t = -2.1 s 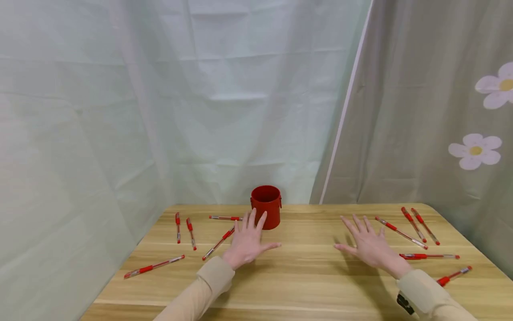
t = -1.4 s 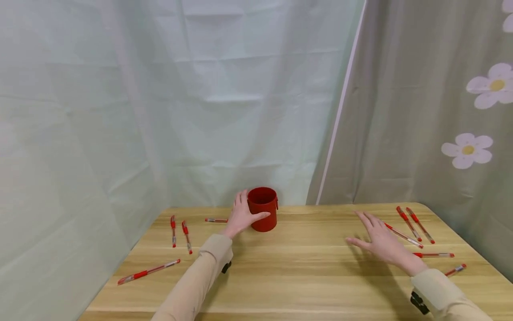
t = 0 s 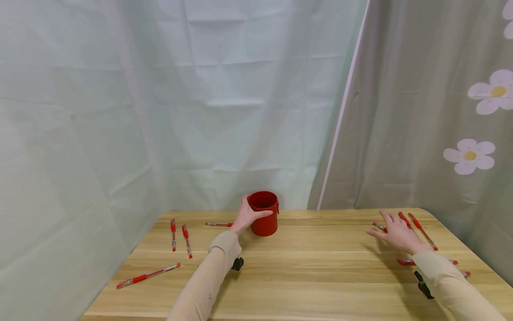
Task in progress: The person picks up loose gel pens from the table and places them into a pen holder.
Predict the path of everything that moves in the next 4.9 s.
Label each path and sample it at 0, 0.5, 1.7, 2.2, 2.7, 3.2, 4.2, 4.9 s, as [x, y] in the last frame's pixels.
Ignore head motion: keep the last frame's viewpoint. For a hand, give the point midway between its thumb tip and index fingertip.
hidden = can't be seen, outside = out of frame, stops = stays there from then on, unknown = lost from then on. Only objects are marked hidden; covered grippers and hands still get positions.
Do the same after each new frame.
red pen holder: [263, 213] [264, 213] [276, 220] [281, 224] [286, 228] [290, 229] [295, 231] [298, 233]
red gel pen: [398, 237] [398, 237] [397, 236] [396, 236] [395, 231] [394, 225] [367, 217] [348, 206]
left hand: [252, 203] [254, 203] [267, 211] [271, 215] [276, 218] [280, 219] [285, 222] [289, 224]
right hand: [367, 223] [368, 225] [375, 234] [379, 233] unknown

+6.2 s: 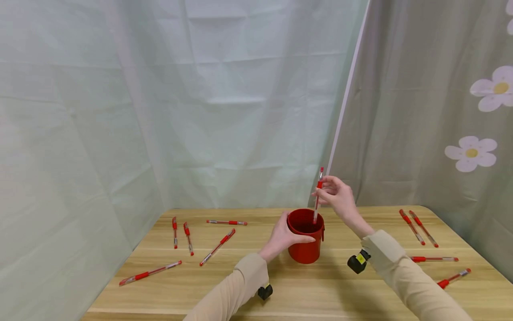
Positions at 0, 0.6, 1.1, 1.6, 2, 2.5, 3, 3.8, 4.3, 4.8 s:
red gel pen: [318, 195] [311, 202] [311, 207] [310, 208] [308, 210] [304, 214] [304, 218] stops
right hand: [309, 187] [302, 194] [301, 197] [300, 198] [297, 200] [296, 202] [294, 205] stops

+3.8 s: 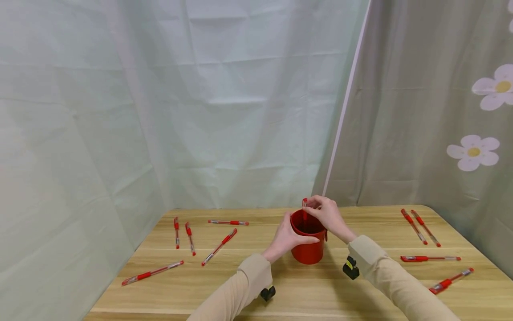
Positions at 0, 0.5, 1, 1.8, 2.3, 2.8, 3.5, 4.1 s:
right hand: [296, 208] [295, 207] [295, 208] [297, 206] [303, 202] [315, 199] [336, 196] [348, 205]

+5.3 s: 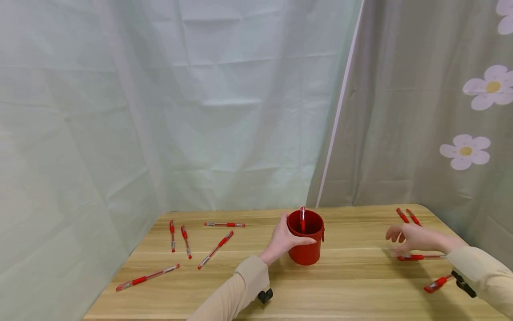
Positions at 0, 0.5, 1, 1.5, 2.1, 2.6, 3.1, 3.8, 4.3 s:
red gel pen: [426, 257] [426, 257] [414, 256] [414, 258] [414, 257] [409, 250] [405, 239] [392, 227] [383, 217]
right hand: [382, 248] [396, 258] [403, 258] [402, 259] [401, 259] [398, 252] [392, 241] [376, 230] [363, 223]

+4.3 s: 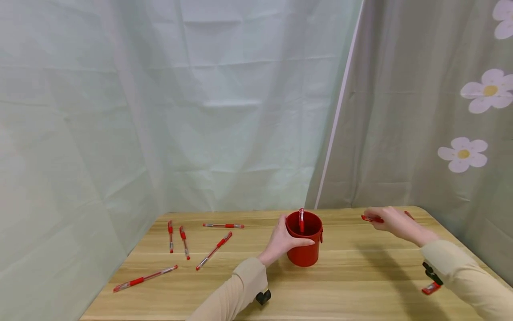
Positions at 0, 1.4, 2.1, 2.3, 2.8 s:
red gel pen: [378, 220] [348, 204] [339, 198] [336, 196] [328, 194]
right hand: [361, 224] [332, 196] [328, 187] [326, 185] [322, 179]

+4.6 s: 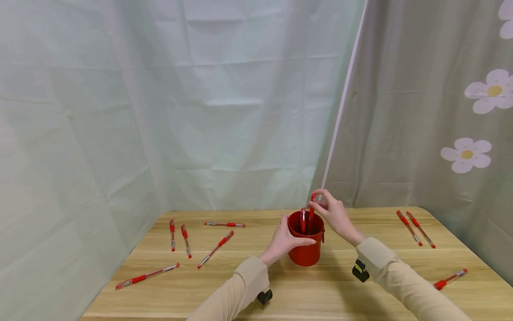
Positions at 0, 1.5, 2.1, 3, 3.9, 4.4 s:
right hand: [303, 202] [299, 208] [298, 210] [298, 205] [305, 202] [315, 198]

